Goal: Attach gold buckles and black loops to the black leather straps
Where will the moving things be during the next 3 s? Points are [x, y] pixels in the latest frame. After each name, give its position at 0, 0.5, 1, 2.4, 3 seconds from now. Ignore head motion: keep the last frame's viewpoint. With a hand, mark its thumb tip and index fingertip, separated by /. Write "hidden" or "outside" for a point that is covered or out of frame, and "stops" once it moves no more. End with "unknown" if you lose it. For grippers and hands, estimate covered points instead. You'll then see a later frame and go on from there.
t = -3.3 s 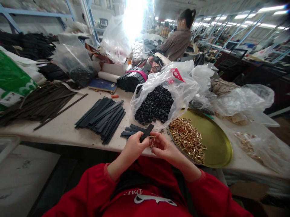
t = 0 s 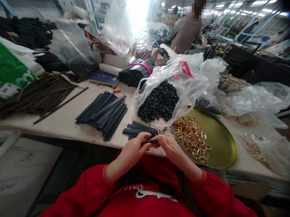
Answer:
black leather strap: [151, 142] [149, 137] [151, 141] [153, 154] [156, 166]
small black loop: hidden [158, 117] [154, 139] [154, 154] [157, 166]
left hand: [151, 144]/[150, 139] [147, 130]/[147, 131] [153, 143]/[153, 147] [155, 158]/[154, 153] [154, 167]/[155, 161]
right hand: [159, 134]/[154, 141] [158, 119]/[158, 120] [156, 139]/[155, 136] [156, 154]/[155, 154] [158, 163]/[158, 165]

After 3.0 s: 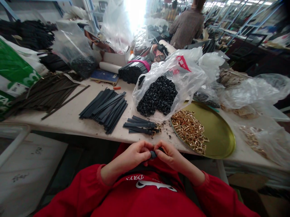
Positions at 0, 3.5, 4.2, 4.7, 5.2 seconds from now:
black leather strap: hidden hidden [144, 130] [139, 124] [137, 129]
small black loop: hidden hidden [154, 112] [161, 126] [163, 133]
left hand: [151, 155]/[153, 150] [114, 106]/[115, 107] [141, 121]/[139, 122] [136, 122]/[135, 122] [138, 128]/[135, 125]
right hand: [156, 152]/[156, 154] [184, 134]/[180, 129] [154, 115]/[153, 113] [160, 126]/[160, 125] [166, 134]/[165, 131]

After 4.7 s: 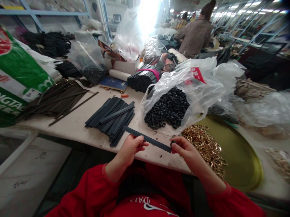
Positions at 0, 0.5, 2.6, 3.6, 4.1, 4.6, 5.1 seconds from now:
black leather strap: [148, 139] [146, 146] hidden [160, 145] [160, 152] [168, 157] [166, 157]
small black loop: [173, 144] [176, 154] hidden hidden hidden hidden hidden
gold buckle: hidden hidden hidden [168, 154] [170, 150] [165, 159] [161, 159]
left hand: [145, 138]/[144, 137] [148, 147]/[143, 141] unknown
right hand: [171, 145]/[171, 143] [179, 156]/[178, 152] [195, 138]/[195, 139] [168, 163]/[165, 147] [173, 153]/[172, 148] [171, 159]/[171, 157] [168, 161]/[166, 162]

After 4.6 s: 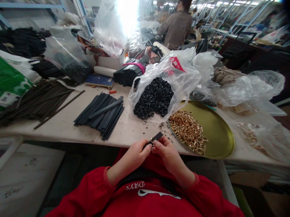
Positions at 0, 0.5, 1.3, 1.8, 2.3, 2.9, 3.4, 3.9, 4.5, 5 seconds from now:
black leather strap: [154, 140] [152, 141] [154, 137] [146, 128] [145, 124] [147, 137] [149, 138] [146, 145] [152, 145] [152, 146]
small black loop: hidden hidden hidden [151, 114] [150, 123] [151, 135] [150, 140] [150, 146] [152, 146] [152, 147]
left hand: [150, 146]/[151, 150] [150, 146]/[148, 152] [152, 142]/[148, 146] [145, 129]/[145, 133] [145, 127]/[145, 131] [146, 139]/[149, 137] [145, 140]/[143, 139] [148, 146]/[146, 145] [152, 150]/[151, 148] [152, 149]/[151, 148]
right hand: [155, 140]/[156, 140] [153, 143]/[153, 145] [151, 141]/[153, 143] [151, 114]/[151, 115] [151, 123]/[152, 124] [152, 135]/[151, 132] [157, 133]/[152, 136] [151, 144]/[153, 147] [153, 145]/[152, 146] [155, 144]/[152, 143]

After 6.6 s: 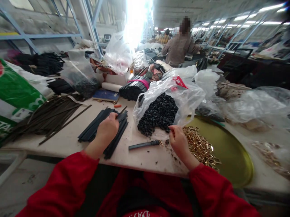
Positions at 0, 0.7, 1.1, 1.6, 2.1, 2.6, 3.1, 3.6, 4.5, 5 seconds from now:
black leather strap: hidden [144, 167] [145, 162] [146, 159] [144, 165] [143, 167] [147, 155] [159, 160] [160, 155] [149, 150]
small black loop: hidden [164, 131] [162, 135] [161, 142] [160, 133] [159, 137] [158, 144] hidden hidden hidden
gold buckle: hidden hidden hidden hidden hidden hidden hidden hidden [178, 140] [156, 158]
left hand: [119, 122]/[119, 119] [152, 158]/[155, 153] [149, 150]/[154, 152] [152, 159]/[154, 150] [150, 161]/[153, 151] [148, 160]/[153, 152] [150, 154]/[151, 159] [156, 162]/[157, 156] [159, 155]/[157, 163] [154, 155]/[153, 160]
right hand: [169, 132]/[166, 129] [162, 134]/[166, 133] [158, 135]/[162, 138] [162, 137]/[164, 140] [162, 136]/[161, 134] [161, 136]/[160, 136] [160, 143]/[162, 145] [155, 165]/[156, 157] [180, 143]/[177, 141] [158, 160]/[156, 149]

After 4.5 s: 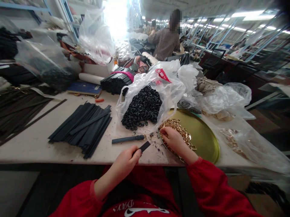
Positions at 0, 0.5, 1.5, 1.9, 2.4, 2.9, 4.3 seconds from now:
black leather strap: [142, 149] [131, 145] [138, 154] [139, 155] [139, 157] [140, 153] [135, 154]
gold buckle: [161, 133] [137, 152] [133, 156] [134, 157] [135, 159] [136, 156] hidden
left hand: [141, 149]/[140, 157] [136, 150]/[135, 154] [135, 160]/[135, 163] [138, 161]/[135, 165] [137, 163]/[136, 169] [138, 159]/[136, 167] [136, 154]/[137, 154]
right hand: [162, 135]/[160, 134] [138, 155]/[137, 144] [136, 158]/[138, 159] [140, 155]/[140, 160] [139, 159]/[140, 160] [138, 153]/[142, 156] [139, 152]/[138, 147]

